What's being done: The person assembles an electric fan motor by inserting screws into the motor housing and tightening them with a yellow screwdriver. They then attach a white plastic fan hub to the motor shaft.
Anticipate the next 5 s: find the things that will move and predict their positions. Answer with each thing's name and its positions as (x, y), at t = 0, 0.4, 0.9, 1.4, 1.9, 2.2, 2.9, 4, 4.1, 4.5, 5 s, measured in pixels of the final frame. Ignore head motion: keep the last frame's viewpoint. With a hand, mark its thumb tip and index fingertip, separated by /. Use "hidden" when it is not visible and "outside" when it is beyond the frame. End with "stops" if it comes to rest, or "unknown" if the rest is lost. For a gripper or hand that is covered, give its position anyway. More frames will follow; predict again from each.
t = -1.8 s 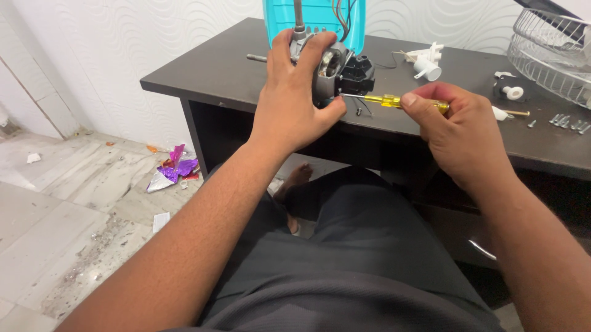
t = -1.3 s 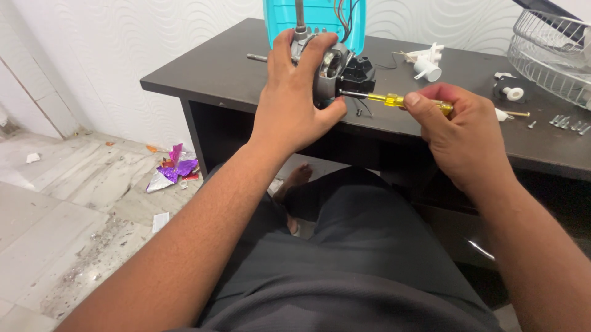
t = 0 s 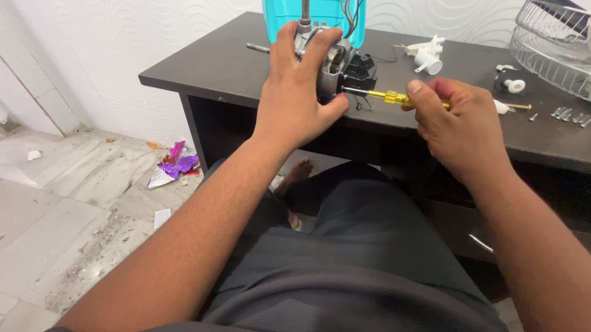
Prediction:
yellow screwdriver: (395, 98) (401, 90) (401, 92) (399, 90) (398, 91) (398, 93) (398, 91) (397, 87) stops
right hand: (414, 87)/(408, 109) (421, 83)/(416, 102) (418, 85)/(417, 100) (412, 101)/(422, 92) (417, 100)/(424, 92) (421, 83)/(413, 109) (410, 103)/(421, 91) (415, 72)/(408, 94) (410, 82)/(415, 88) (422, 92)/(423, 83) (425, 78)/(415, 93)

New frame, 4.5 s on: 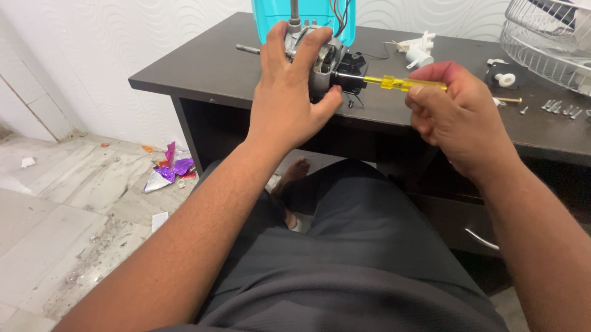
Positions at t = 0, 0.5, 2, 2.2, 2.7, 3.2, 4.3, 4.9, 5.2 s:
yellow screwdriver: (391, 82) (390, 83) (388, 90) (390, 87) (389, 91) (413, 67) (373, 81) stops
right hand: (415, 90)/(416, 81) (418, 76)/(408, 91) (405, 86)/(399, 98) (401, 100)/(409, 86) (407, 90)/(400, 106) (432, 72)/(425, 82) (344, 83)/(348, 59) (341, 80)/(348, 70) (339, 79)/(349, 67)

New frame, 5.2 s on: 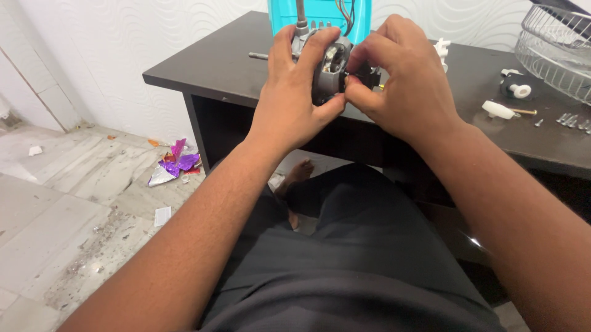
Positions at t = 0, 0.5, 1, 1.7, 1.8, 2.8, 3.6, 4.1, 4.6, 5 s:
small silver screw: hidden hidden hidden hidden hidden hidden hidden (381, 95) (373, 81) (345, 68)
right hand: (350, 83)/(360, 71) (349, 85)/(357, 70) (348, 78)/(358, 64) (570, 114)/(571, 114) (575, 122)/(576, 123) (564, 122)/(580, 115) (478, 94)/(491, 94) (385, 95)/(382, 88) (371, 85)/(377, 80) (352, 73)/(355, 70)

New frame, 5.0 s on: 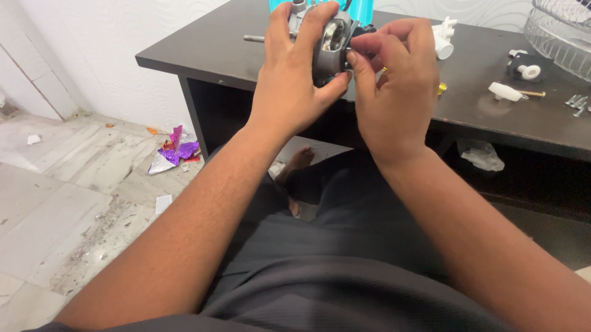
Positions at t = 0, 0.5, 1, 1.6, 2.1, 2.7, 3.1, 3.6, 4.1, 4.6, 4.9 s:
yellow screwdriver: (410, 77) (410, 77) (410, 77) (410, 77) (419, 73) (406, 73) (400, 68) (404, 64) (399, 79) stops
small silver screw: (349, 50) (347, 51) (345, 51) (345, 53) (346, 54) (348, 53) (346, 54) (346, 59) (345, 63) stops
left hand: (345, 79)/(330, 6) (343, 80)/(331, 7) (342, 78)/(330, 4) (341, 80)/(330, 8) (341, 81)/(331, 7) (343, 82)/(331, 7) (342, 82)/(332, 10) (340, 86)/(337, 14) (362, 91)/(339, 19) (360, 92)/(344, 21) (360, 91)/(344, 21)
right hand: (356, 55)/(359, 52) (352, 58)/(356, 51) (346, 61)/(351, 47) (404, 63)/(421, 48) (422, 79)/(429, 72) (404, 77)/(412, 68) (413, 56)/(409, 73) (410, 70)/(413, 66) (401, 81)/(411, 80) (410, 67)/(408, 85) (405, 86)/(413, 82)

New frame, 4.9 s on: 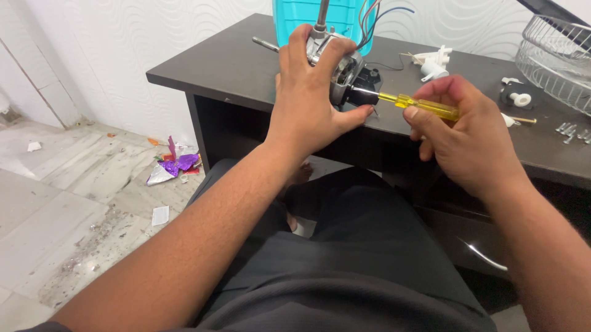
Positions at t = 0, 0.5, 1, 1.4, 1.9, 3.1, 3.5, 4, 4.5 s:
yellow screwdriver: (404, 102) (401, 106) (400, 105) (401, 105) (399, 103) (426, 107) hidden hidden hidden
right hand: (409, 110)/(416, 106) (409, 101)/(409, 107) (410, 96)/(402, 115) (402, 112)/(412, 105) (409, 88)/(393, 113) (432, 99)/(445, 100) (372, 91)/(381, 80) (353, 91)/(363, 76) (358, 91)/(364, 83)

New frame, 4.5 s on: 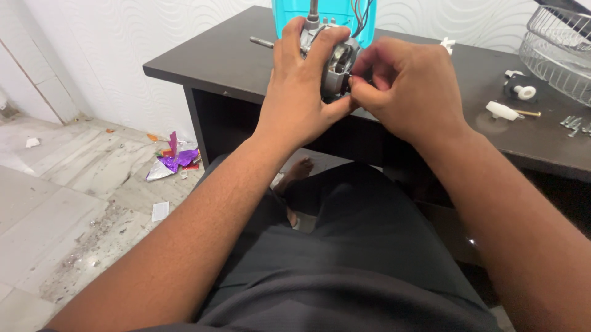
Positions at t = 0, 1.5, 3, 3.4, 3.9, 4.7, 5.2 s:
grey metal fan motor with black gearbox: (338, 64) (327, 60) (331, 60) (327, 41) (316, 17) (284, 13) (279, 22)
small silver screw: hidden (340, 80) (342, 82) (341, 61) hidden hidden hidden
small silver screw: (351, 77) hidden (470, 118) (477, 113) hidden hidden (480, 117)
left hand: (355, 101)/(344, 32) (346, 93)/(329, 25) (368, 93)/(334, 24) (371, 67)/(323, 2) outside outside/(291, 5) outside/(286, 15)
right hand: (356, 82)/(362, 74) (479, 125)/(492, 127) (483, 123)/(497, 126) (483, 119)/(495, 123) (480, 121)/(490, 125) (479, 121)/(487, 125) (520, 60)/(539, 58)

